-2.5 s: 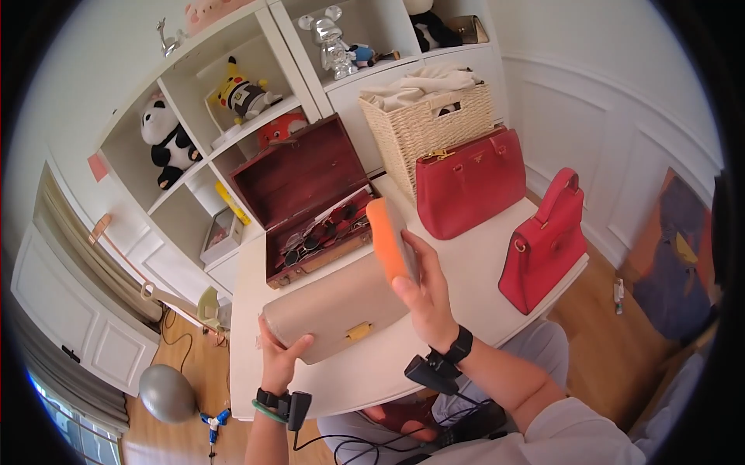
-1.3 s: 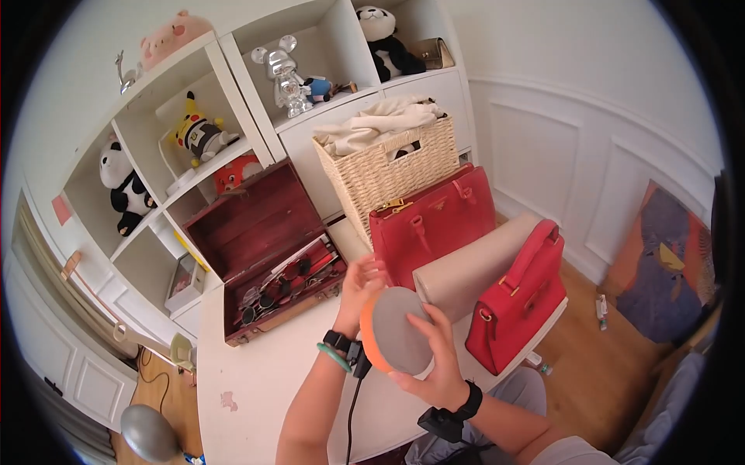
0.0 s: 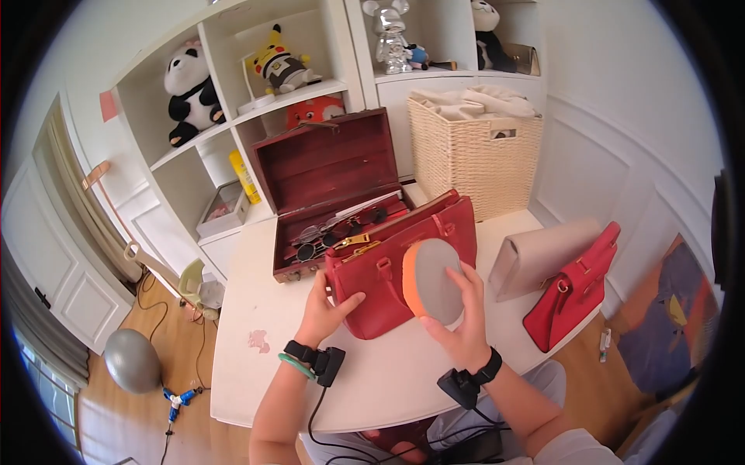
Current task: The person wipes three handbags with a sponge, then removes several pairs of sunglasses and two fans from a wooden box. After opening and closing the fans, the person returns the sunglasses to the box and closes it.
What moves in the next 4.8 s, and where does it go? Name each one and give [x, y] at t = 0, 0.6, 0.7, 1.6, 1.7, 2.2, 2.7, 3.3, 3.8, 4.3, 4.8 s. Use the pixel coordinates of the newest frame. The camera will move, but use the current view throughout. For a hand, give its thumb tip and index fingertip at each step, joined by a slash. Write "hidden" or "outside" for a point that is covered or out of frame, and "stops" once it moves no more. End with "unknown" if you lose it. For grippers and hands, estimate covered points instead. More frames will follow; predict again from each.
round orange and gray sponge: [433, 281] [391, 258] [382, 251] [345, 248] [348, 249] [345, 300] [352, 298] [362, 283] [346, 311] [371, 329] [408, 240]
large red two-handled handbag: [396, 270] [383, 269] [382, 268] [379, 267] [378, 266] [383, 254] [384, 255] [379, 257] [382, 252] [384, 258] [385, 272]
left hand: [363, 297]/[343, 272] [347, 297]/[333, 273] [344, 294]/[332, 273] [329, 286]/[321, 268] [317, 283]/[319, 268] [328, 286]/[332, 276] [329, 287]/[332, 276] [325, 283]/[329, 273] [328, 286]/[331, 275] stops
right hand: [422, 323]/[452, 270] [383, 290]/[410, 243] [375, 282]/[399, 234] [352, 281]/[338, 231] [353, 281]/[341, 231] [363, 333]/[332, 291] [364, 336]/[344, 291] [367, 315]/[363, 266] [357, 340]/[348, 289] [381, 364]/[370, 317] [403, 275]/[416, 221]

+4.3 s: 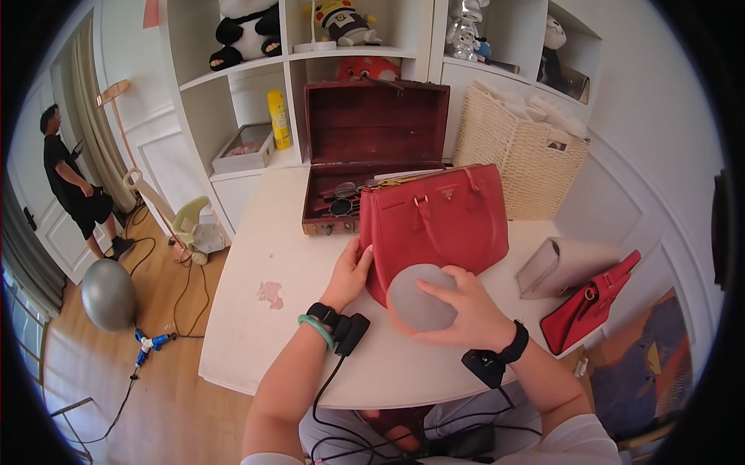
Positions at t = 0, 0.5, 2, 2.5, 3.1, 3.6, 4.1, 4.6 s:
round orange and gray sponge: [423, 300] [476, 216] [427, 284] [443, 177] [442, 223] [417, 257] [409, 288] [471, 263]
left hand: [371, 248]/[375, 237] [374, 249]/[375, 238] [393, 255]/[368, 225] [383, 246]/[365, 224] [376, 242]/[360, 222] stops
right hand: [426, 340]/[424, 287] [461, 250]/[489, 199] [419, 323]/[437, 267] [439, 218]/[452, 157] [435, 254]/[447, 209] [413, 292]/[421, 245] [413, 320]/[416, 274] [459, 295]/[475, 252]

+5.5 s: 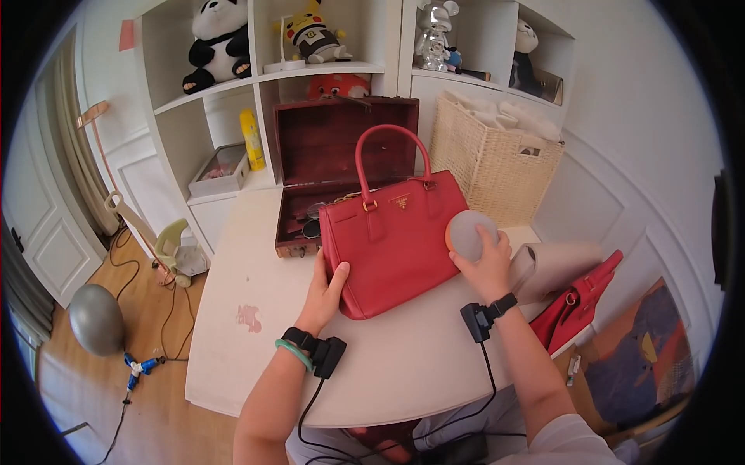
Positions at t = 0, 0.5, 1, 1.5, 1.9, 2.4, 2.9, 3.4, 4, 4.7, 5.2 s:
round orange and gray sponge: [471, 236] [462, 179] [416, 253] [372, 271] [369, 310] [432, 294] [441, 253] [429, 285] [460, 279] [477, 251] [474, 250]
large red two-handled handbag: [396, 244] [396, 247] [399, 242] [401, 238] [400, 238] [414, 263] [410, 262] [400, 255] [389, 264] [413, 267] [423, 267]
left hand: [345, 263]/[331, 242] [346, 265]/[332, 243] [343, 263]/[328, 243] [327, 260]/[327, 244] [329, 260]/[329, 243] [373, 283]/[350, 249] [367, 279]/[346, 249] [344, 266]/[334, 244] [328, 290]/[314, 249] [297, 253]/[286, 219] [450, 241]/[443, 215]
right hand: [456, 255]/[481, 225] [450, 203]/[464, 167] [406, 283]/[419, 242] [369, 309]/[370, 259] [374, 347]/[368, 297] [423, 328]/[437, 282] [425, 286]/[451, 237] [419, 316]/[436, 273] [447, 303]/[474, 268] [484, 258]/[469, 256] [483, 259]/[470, 256]

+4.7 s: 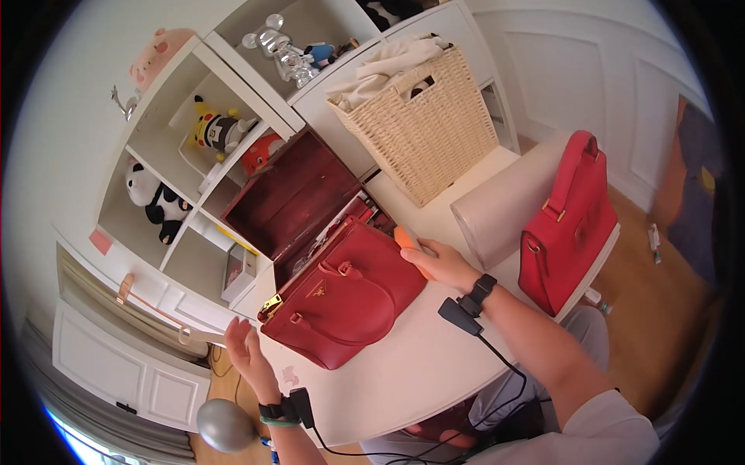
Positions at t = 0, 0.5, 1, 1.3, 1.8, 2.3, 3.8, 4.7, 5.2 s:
round orange and gray sponge: [407, 242] [408, 240] [398, 246] [387, 257] [389, 251] [392, 296] [388, 348] [382, 253] [389, 255]
large red two-handled handbag: [343, 298] [356, 291] [365, 303] [359, 302] [358, 309] [369, 334] [350, 348] [347, 350] [351, 294]
left hand: [253, 336]/[236, 318] [356, 262]/[335, 244] [344, 287]/[344, 265] [346, 291]/[342, 265] [354, 296]/[350, 271] [353, 322]/[352, 327] [360, 404]/[297, 354] [292, 398]/[298, 385] [294, 318]/[297, 304]
right hand: [406, 251]/[414, 245] [411, 249]/[418, 241] [403, 255]/[408, 243] [397, 273]/[386, 247] [393, 267]/[395, 245] [397, 304]/[392, 299] [416, 352]/[382, 341] [389, 283]/[388, 244] [392, 288]/[387, 240]

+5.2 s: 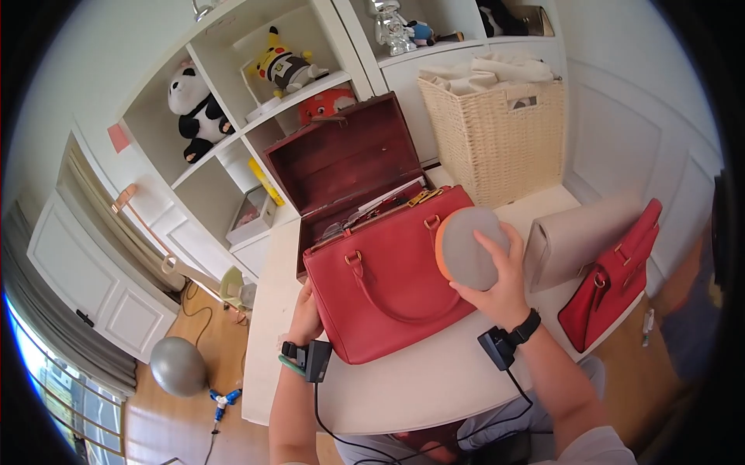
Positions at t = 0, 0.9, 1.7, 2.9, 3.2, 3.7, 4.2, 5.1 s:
round orange and gray sponge: [471, 248] [398, 240] [334, 258] [339, 359] [352, 330] [292, 152] [308, 227] [378, 257]
large red two-handled handbag: [390, 277] [383, 286] [379, 289] [390, 277] [384, 275] [365, 288] [385, 281] [387, 273]
right hand: [459, 283]/[479, 232] [405, 274]/[394, 230] [359, 295]/[324, 257] [356, 399]/[334, 347] [383, 364]/[339, 324] [287, 142]/[297, 140] [323, 259]/[308, 217] [386, 292]/[376, 248]

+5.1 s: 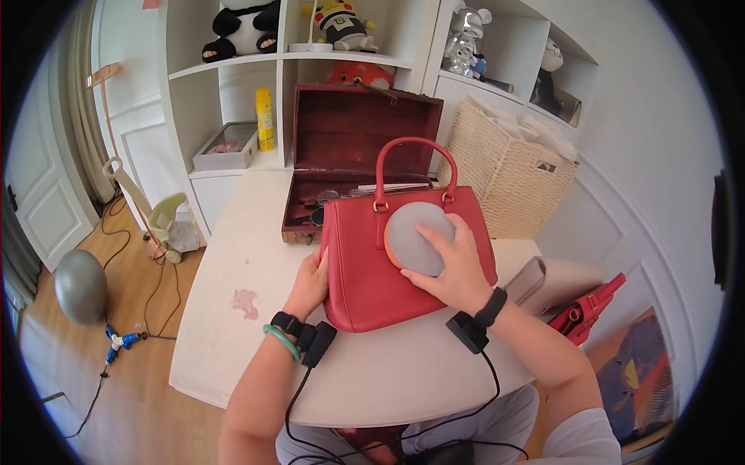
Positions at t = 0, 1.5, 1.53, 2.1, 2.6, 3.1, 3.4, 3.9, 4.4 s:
round orange and gray sponge: [419, 238] [351, 279] [349, 296] [442, 287] [478, 260] [449, 283] [492, 220] [483, 252] [488, 269]
right hand: [412, 275]/[422, 230] [349, 318]/[361, 259] [353, 331]/[359, 274] [432, 320]/[449, 277] [464, 285]/[486, 250] [446, 316]/[454, 274] [482, 246]/[498, 215] [474, 278]/[488, 247] [473, 290]/[495, 263]

